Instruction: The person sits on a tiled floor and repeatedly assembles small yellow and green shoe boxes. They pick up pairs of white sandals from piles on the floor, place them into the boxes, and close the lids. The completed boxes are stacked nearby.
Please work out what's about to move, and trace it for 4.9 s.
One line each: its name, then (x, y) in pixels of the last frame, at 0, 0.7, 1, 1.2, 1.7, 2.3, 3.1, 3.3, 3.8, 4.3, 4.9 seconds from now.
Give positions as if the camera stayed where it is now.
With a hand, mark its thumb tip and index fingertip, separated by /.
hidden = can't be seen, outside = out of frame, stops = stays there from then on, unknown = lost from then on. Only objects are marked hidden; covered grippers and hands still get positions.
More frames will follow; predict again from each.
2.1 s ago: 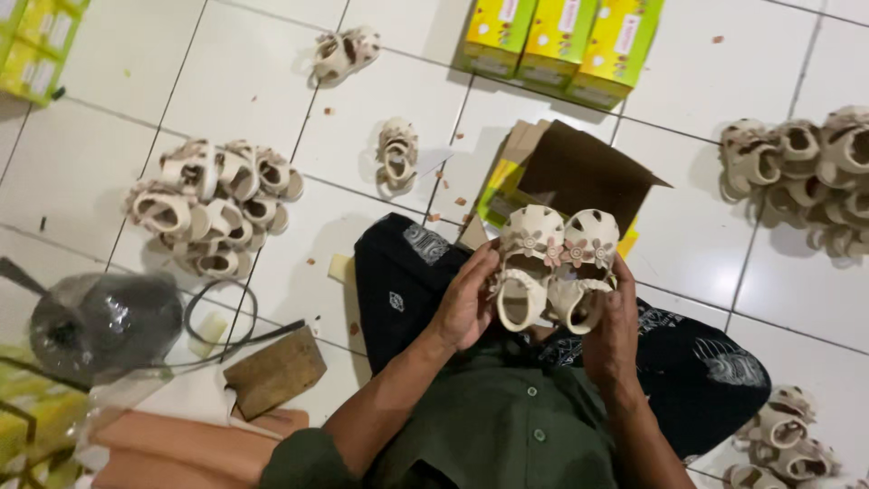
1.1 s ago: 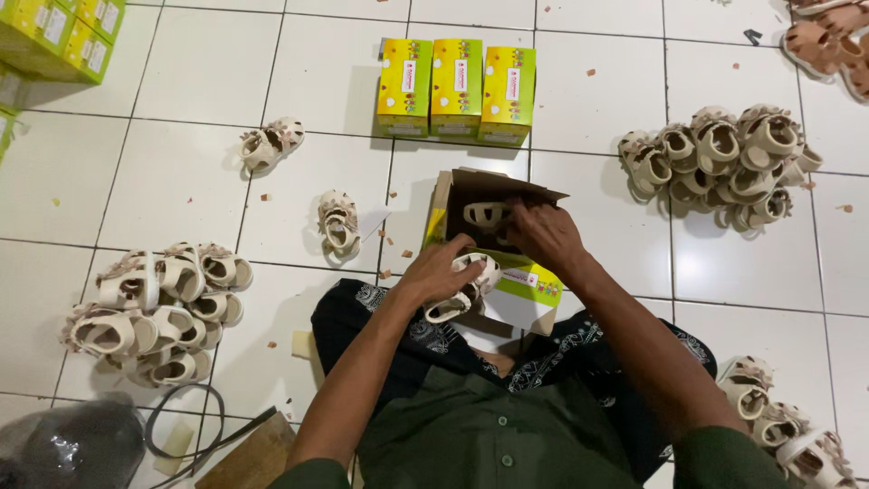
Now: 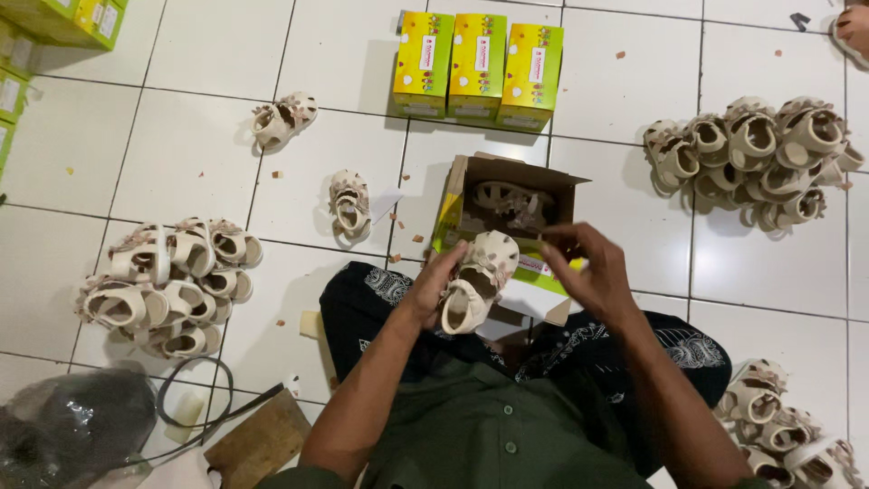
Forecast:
white sandal with flowers: (508, 201) (508, 201) (508, 201) (508, 201) (508, 201) (552, 258) (524, 283) (524, 281) (526, 288) stops
white sandal with flowers: (478, 281) (547, 226) (507, 206) (506, 212) (502, 219) (530, 234) (526, 260) (526, 260) (520, 266) (521, 273) (521, 277)
yellow and green shoe box: (513, 208) (509, 212) (517, 210) (516, 212) (518, 213) (553, 248) (522, 269) (521, 268) (522, 274) stops
left hand: (463, 245)/(494, 254) (477, 232)/(452, 226) (487, 224)/(454, 212) (488, 226)/(455, 218) (489, 225)/(454, 215) (509, 233)/(509, 220) (514, 238)/(517, 229) (514, 239)/(515, 230) (488, 252)/(494, 225) (490, 259)/(500, 236) (490, 248)/(494, 244)
right hand: (542, 249)/(546, 232) (545, 264)/(564, 205) (511, 232)/(517, 188) (512, 238)/(516, 197) (518, 239)/(516, 213) (567, 282)/(609, 237) (584, 257)/(574, 244) (578, 258)/(570, 239) (559, 262)/(557, 242) (563, 248)/(557, 252) (567, 268)/(563, 248)

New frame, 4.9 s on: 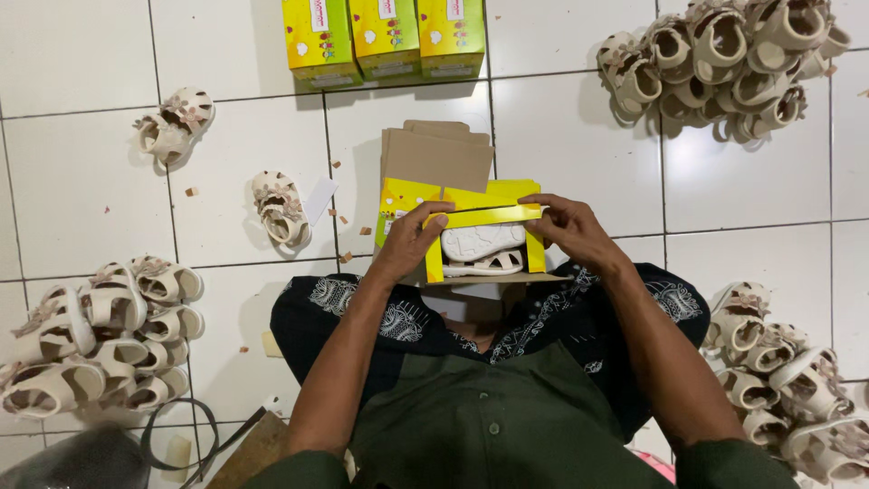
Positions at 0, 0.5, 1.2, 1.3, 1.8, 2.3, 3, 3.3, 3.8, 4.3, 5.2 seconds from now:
yellow and green shoe box: (485, 246) (484, 241) (482, 244) (482, 242) (483, 245) (480, 244) (474, 241) (561, 68) (522, 7) outside (530, 18)
yellow and green shoe box: (319, 35) (319, 35) (319, 35) (319, 35) (319, 35) (319, 35) (319, 35) (319, 35) (319, 35) (314, 9) (326, 31)
yellow and green shoe box: (386, 31) (386, 31) (386, 31) (386, 31) (386, 31) (386, 31) (386, 31) (386, 31) (386, 31) outside (390, 30)
yellow and green shoe box: (451, 31) (451, 31) (451, 31) (451, 31) (451, 31) (451, 31) (451, 31) (451, 31) (451, 31) outside (451, 5)
left hand: (444, 219)/(449, 211) (443, 214)/(448, 204) (470, 228)/(464, 202) (472, 228)/(464, 202) (465, 220)/(463, 207) (454, 207)/(449, 208) (426, 194)/(426, 194) (354, 238)/(355, 235) (363, 250)/(364, 249) (406, 102)/(381, 44) (337, 45)/(285, 32)
right hand: (531, 223)/(524, 201) (539, 284)/(540, 237) (506, 220)/(507, 205) (508, 217)/(504, 206) (509, 214)/(506, 208) (502, 213)/(508, 208) (509, 215)/(519, 198) (618, 95)/(603, 87) (540, 40)/(549, 37) (474, 86)/(471, 31) (428, 101)/(420, 40)

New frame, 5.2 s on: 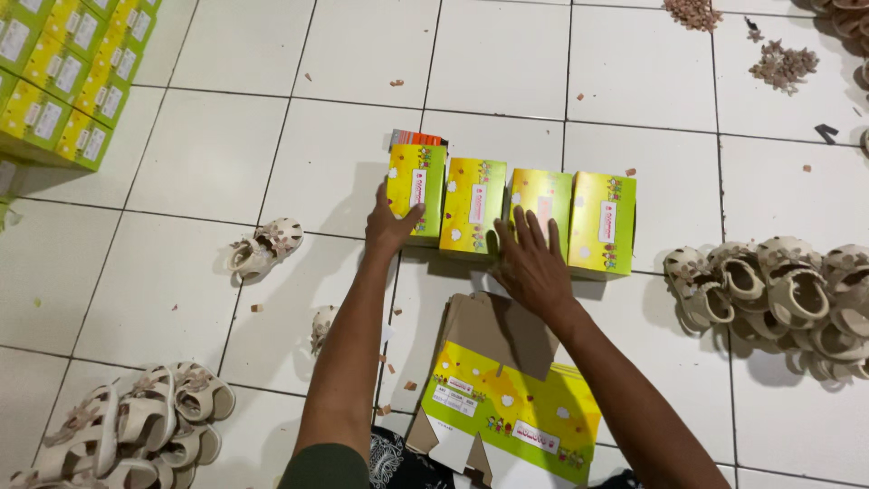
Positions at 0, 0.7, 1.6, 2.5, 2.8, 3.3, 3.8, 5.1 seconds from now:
yellow and green shoe box: (603, 224) (605, 215) (606, 246) (602, 256) stops
yellow and green shoe box: (414, 192) (414, 226) stops
yellow and green shoe box: (472, 206) (474, 232) stops
yellow and green shoe box: (538, 213) (539, 223) (539, 243) stops
yellow and green shoe box: (509, 405) (509, 405) (509, 405) (514, 420) outside outside outside outside
left hand: (421, 204)/(379, 184) (419, 248)/(383, 216) (454, 271)/(424, 225) (436, 419)/(421, 405) (440, 417)/(431, 402) (468, 423)/(433, 366) (454, 403)/(450, 357) (536, 410)/(471, 317)
right hand: (494, 269)/(498, 220) (560, 225)/(588, 189) (599, 208)/(643, 185) (560, 456)/(587, 424) (537, 474)/(576, 414) outside/(527, 442) outside/(506, 446) (588, 431)/(583, 426)

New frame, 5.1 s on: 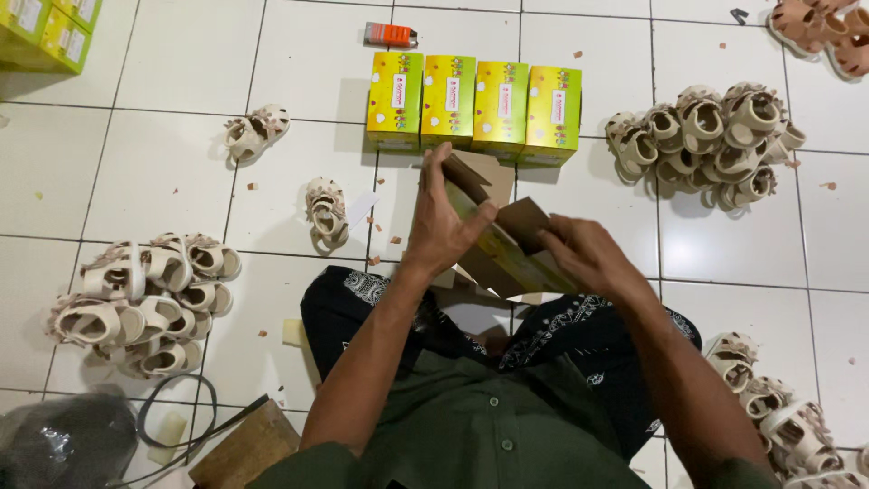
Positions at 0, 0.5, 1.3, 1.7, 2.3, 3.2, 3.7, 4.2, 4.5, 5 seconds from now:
left hand: (498, 205)/(444, 146) (479, 244)/(451, 224) (484, 230)/(464, 194) (488, 244)/(467, 199) (495, 251)/(457, 198) (497, 226)/(455, 185) (493, 251)/(459, 211) (499, 248)/(447, 195) (496, 281)/(492, 198) (469, 254)/(453, 214)
right hand: (542, 237)/(539, 242) (523, 221)/(514, 213) (519, 249)/(486, 215) (522, 250)/(484, 214) (512, 253)/(555, 214) (526, 255)/(557, 217) (522, 247)/(547, 226) (551, 231)/(549, 227) (556, 228)/(540, 237) (631, 265)/(548, 256)

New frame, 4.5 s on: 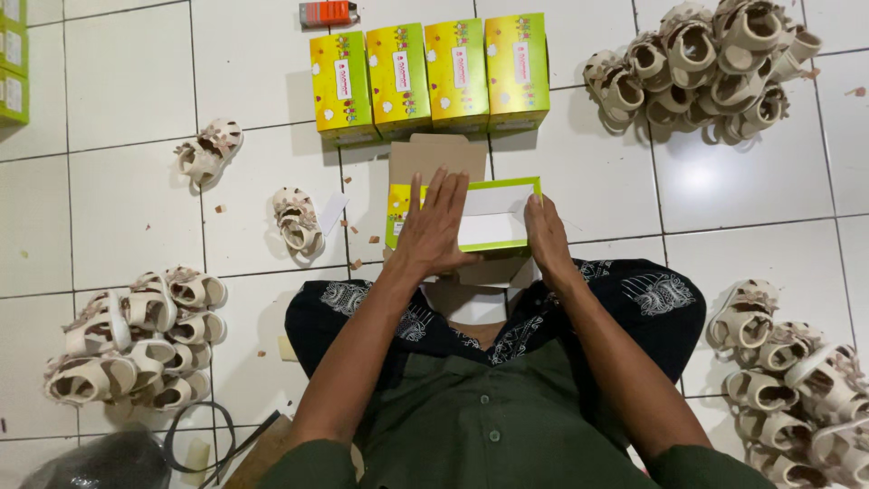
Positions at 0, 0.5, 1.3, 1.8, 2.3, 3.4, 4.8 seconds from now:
yellow and green shoe box: (482, 217) (464, 215) (514, 241) (462, 182) stops
white sandal with flowers: (297, 221) (297, 221) (297, 221) (297, 221) (318, 214) (379, 227) (375, 241)
white sandal with flowers: (209, 151) (209, 151) (209, 151) (209, 151) (209, 151) (266, 205) (341, 260)
left hand: (483, 263)/(463, 175) (438, 248)/(421, 202) (474, 269)/(472, 223) (370, 249)/(362, 232) (338, 228)/(337, 228) (301, 229)/(294, 232) (305, 255)/(337, 228)
right hand: (539, 194)/(527, 204) (616, 232)/(529, 231) (579, 241)/(510, 233) (487, 218)/(485, 185) (414, 239)/(415, 226) (420, 219)/(402, 224) (414, 226)/(403, 216)

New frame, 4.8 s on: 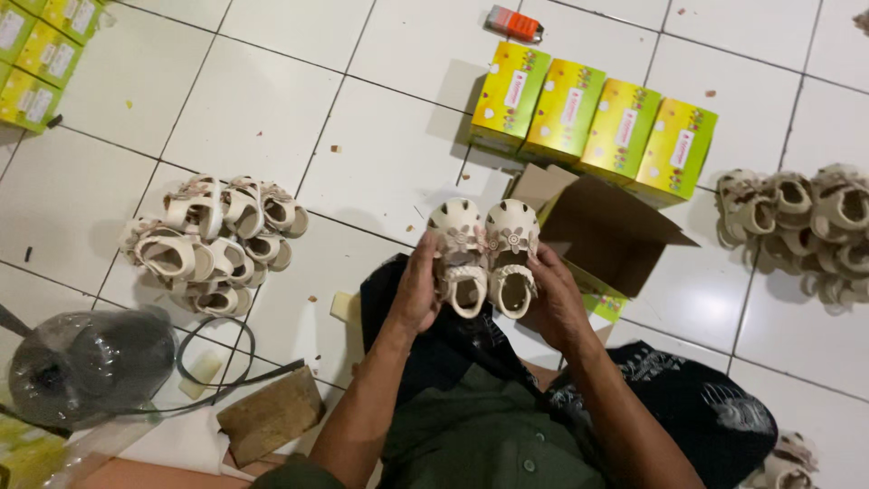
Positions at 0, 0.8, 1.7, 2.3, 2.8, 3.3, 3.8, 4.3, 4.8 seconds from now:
yellow and green shoe box: (603, 236) (603, 236) (603, 236) (603, 236) (603, 236) (595, 240) (593, 242) (600, 244) (589, 286)
white sandal with flowers: (512, 257) (585, 235) (590, 225) (604, 229) (604, 229) (604, 229) (604, 229) (615, 236) (574, 300)
white sandal with flowers: (460, 257) (533, 292) (537, 287) (601, 364) (651, 270) (587, 247) (580, 246) (577, 245) (585, 277)
left hand: (423, 236)/(452, 223) (560, 278)/(546, 253) (562, 275)/(554, 241) (576, 391)/(606, 329) (553, 242)/(506, 212) (550, 252)/(508, 226) (556, 253)/(513, 224) (564, 258)/(519, 232) (579, 254)/(591, 242)
right hand: (533, 255)/(519, 240) (591, 247)/(598, 218) (606, 243)/(601, 237) (598, 386)/(602, 332) (649, 315)/(678, 266) (589, 279)/(602, 233) (587, 264)/(590, 238) (651, 243)/(654, 228) (671, 291)/(678, 277)

